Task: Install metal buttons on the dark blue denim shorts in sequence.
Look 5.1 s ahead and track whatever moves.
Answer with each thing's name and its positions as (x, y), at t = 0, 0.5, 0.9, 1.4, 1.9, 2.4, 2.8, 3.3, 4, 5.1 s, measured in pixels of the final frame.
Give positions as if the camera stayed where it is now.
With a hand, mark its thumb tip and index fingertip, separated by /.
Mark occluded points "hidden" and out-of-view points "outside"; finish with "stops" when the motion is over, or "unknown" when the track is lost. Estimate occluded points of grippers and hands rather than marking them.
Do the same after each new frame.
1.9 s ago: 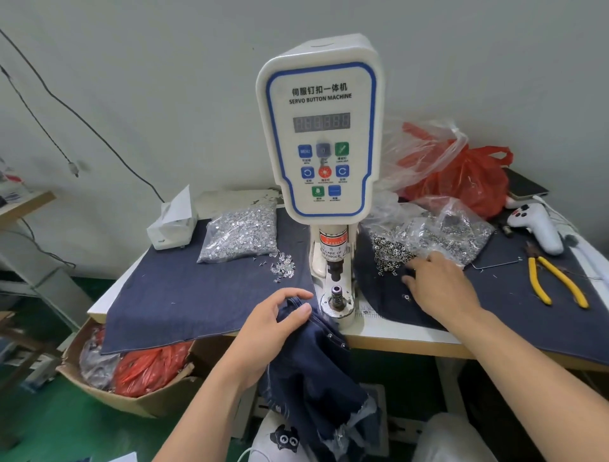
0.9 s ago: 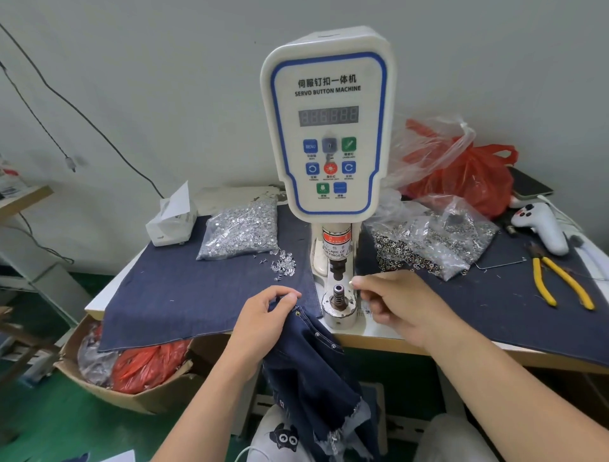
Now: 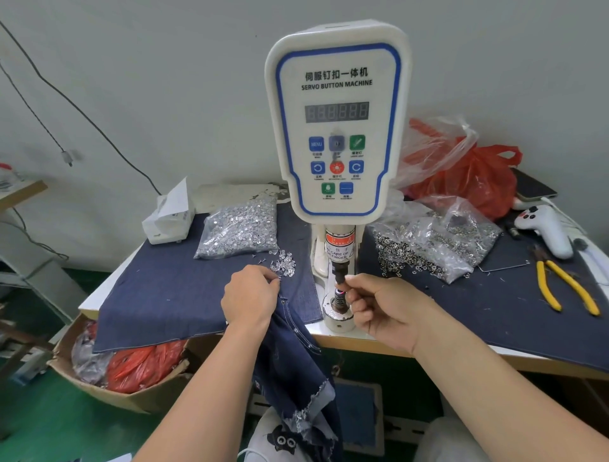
dark blue denim shorts: (295, 376) (291, 374) (293, 379) (302, 383) (330, 390) (339, 393) (335, 391) (364, 400) (359, 398) (346, 395)
small silver button backing: hidden hidden hidden (294, 287) (334, 284) (342, 287) (340, 291) stops
left hand: (273, 277)/(277, 275) (264, 280)/(270, 277) (267, 281)/(268, 280) (292, 290)/(294, 283) (331, 286)/(331, 285) (340, 287)/(343, 285) (331, 281)/(335, 278) (342, 318)/(322, 291) (321, 305)/(335, 321) (295, 313)/(322, 301)
right hand: (341, 282)/(338, 291) (339, 280)/(337, 290) (341, 278)/(337, 287) (340, 278)/(336, 286) (366, 274)/(352, 282) (381, 286)/(369, 295) (375, 286)/(363, 294) (348, 319)/(342, 316) (383, 335)/(371, 305) (410, 272)/(377, 296)

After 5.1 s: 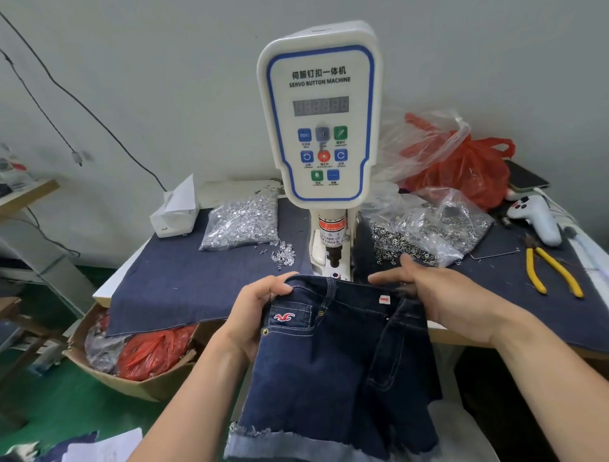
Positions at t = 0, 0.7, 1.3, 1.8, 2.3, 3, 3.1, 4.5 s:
dark blue denim shorts: (338, 367) (319, 381) (359, 374) (352, 379) (339, 368) (333, 357) (334, 351) (334, 341)
left hand: (291, 293)/(317, 283) (315, 303)/(334, 297) (346, 351)/(344, 322) (337, 348)/(325, 341) (330, 309)/(320, 318) (326, 302)/(328, 307) (326, 293)/(325, 302) (309, 277)/(304, 268)
right hand: (398, 255)/(369, 279) (337, 344)/(324, 324) (350, 306)/(343, 315) (359, 345)/(356, 330) (353, 316)/(367, 322) (346, 297)/(353, 306) (347, 286)/(350, 301) (358, 273)/(363, 270)

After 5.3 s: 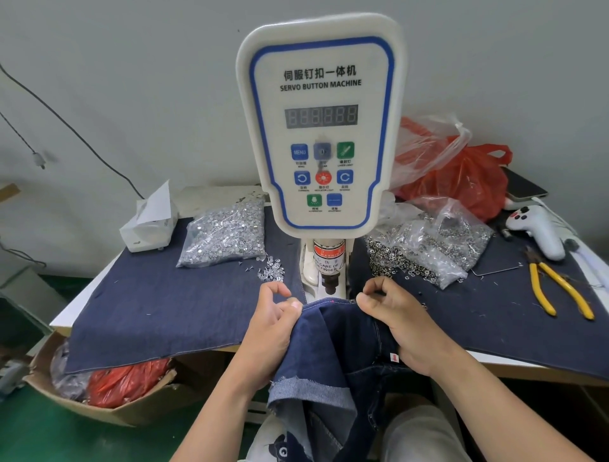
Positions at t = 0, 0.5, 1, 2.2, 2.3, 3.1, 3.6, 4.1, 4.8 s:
dark blue denim shorts: (333, 376) (332, 378) (335, 408) (294, 391) (294, 391) (289, 390) (291, 398) (330, 414) (314, 412)
small silver button backing: hidden hidden hidden hidden hidden hidden (278, 295) (329, 318) (330, 299)
left hand: (296, 299)/(293, 299) (299, 306)/(295, 304) (319, 355)/(329, 351) (261, 283)/(260, 283) (260, 282)/(260, 283) (257, 287)/(264, 304) (275, 294)/(276, 315) (329, 311)/(337, 322) (301, 327)/(316, 329)
right hand: (356, 296)/(362, 294) (356, 302)/(358, 300) (399, 275)/(399, 277) (329, 296)/(330, 303) (330, 296)/(330, 303) (329, 294)/(328, 303) (329, 294)/(328, 299) (332, 321)/(328, 319) (330, 294)/(332, 298)

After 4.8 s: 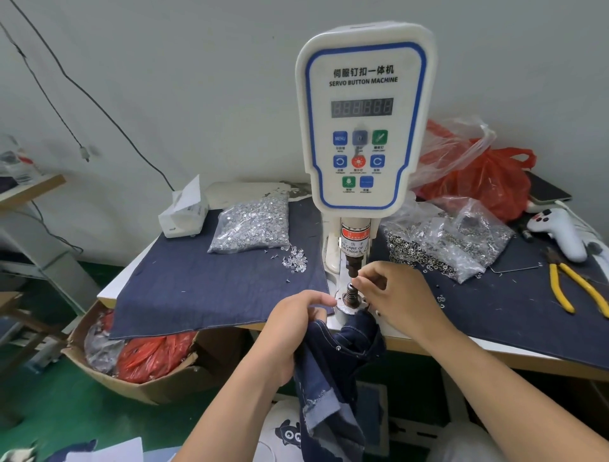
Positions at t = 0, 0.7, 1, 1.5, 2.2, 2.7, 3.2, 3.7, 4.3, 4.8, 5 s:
dark blue denim shorts: (335, 381) (343, 382) (345, 383) (344, 391) (375, 387) (361, 371) (355, 354) (353, 356) (353, 355) (353, 358) (355, 369)
left hand: (325, 306)/(339, 307) (324, 302)/(341, 303) (329, 301)/(343, 301) (336, 299)/(346, 296) (349, 350)/(346, 340) (346, 322)/(349, 309) (333, 280)/(325, 303) (332, 282)/(325, 302) (333, 282)/(330, 301) (334, 284)/(331, 307) (331, 299)/(342, 292)
right hand: (352, 278)/(354, 282) (351, 282)/(353, 284) (351, 284)/(352, 284) (349, 359)/(354, 340) (379, 341)/(404, 345) (377, 291)/(388, 307) (376, 274)/(385, 293) (378, 276)/(396, 295) (378, 278)/(402, 291) (378, 280)/(397, 295) (379, 297)/(377, 308)

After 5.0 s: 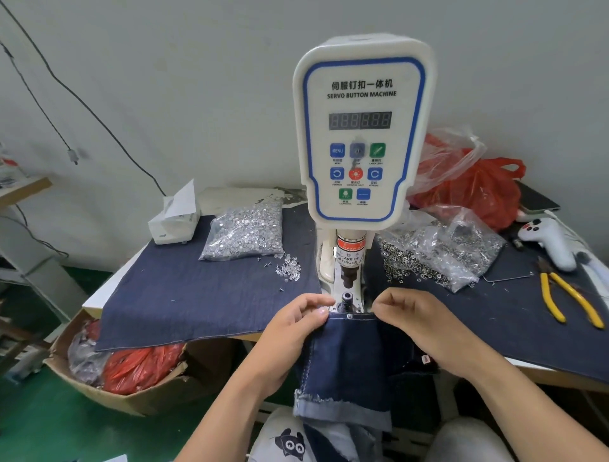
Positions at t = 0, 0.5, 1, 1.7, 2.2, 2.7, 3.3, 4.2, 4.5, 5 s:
dark blue denim shorts: (350, 383) (352, 404) (380, 415) (339, 386) (295, 366) (301, 370) (300, 377) (341, 390) stops
small metal button cap: hidden hidden hidden hidden (396, 269) (353, 286) (353, 286) hidden hidden hidden
small silver button backing: hidden hidden hidden hidden hidden hidden (302, 289) (350, 292) stops
left hand: (326, 310)/(337, 303) (332, 337)/(330, 319) (371, 364)/(374, 360) (333, 322)/(342, 329) (279, 291)/(273, 285) (275, 288)/(282, 289) (300, 289)/(304, 295) (325, 296)/(328, 310) (317, 291)/(321, 306) (319, 290)/(321, 304)
right hand: (375, 308)/(373, 320) (371, 347)/(378, 327) (357, 359)/(351, 354) (401, 275)/(407, 280) (400, 268)/(405, 287) (346, 293)/(353, 296) (350, 291)/(347, 295) (353, 289)/(351, 293) (348, 287)/(351, 293) (348, 288)/(351, 291)

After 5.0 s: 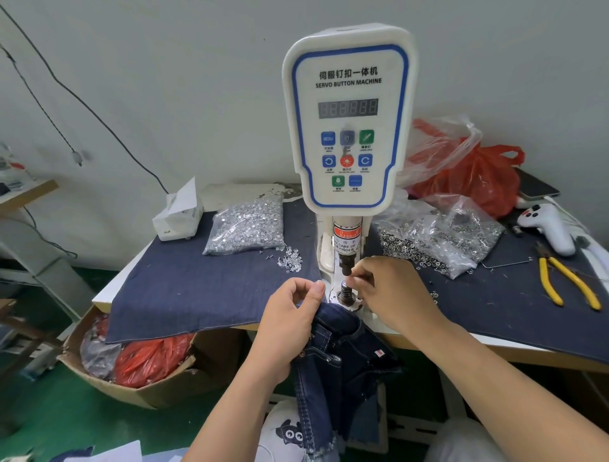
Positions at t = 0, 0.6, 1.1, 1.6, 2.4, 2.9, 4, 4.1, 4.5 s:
dark blue denim shorts: (339, 373) (338, 375) (361, 379) (359, 350) (355, 348) (354, 352) (354, 353) (356, 352) (358, 365)
left hand: (318, 278)/(321, 291) (323, 270)/(329, 287) (339, 313)/(345, 315) (325, 271)/(339, 280) (329, 266)/(338, 286) (327, 270)/(336, 288) (328, 271)/(336, 289) (328, 271)/(337, 288) (347, 290)/(347, 296)
right hand: (346, 276)/(350, 279) (338, 333)/(342, 308) (369, 338)/(367, 344) (359, 280)/(369, 296) (362, 277)/(363, 301) (362, 275)/(360, 293) (363, 279)/(361, 298) (364, 281)/(357, 297) (368, 313)/(359, 318)

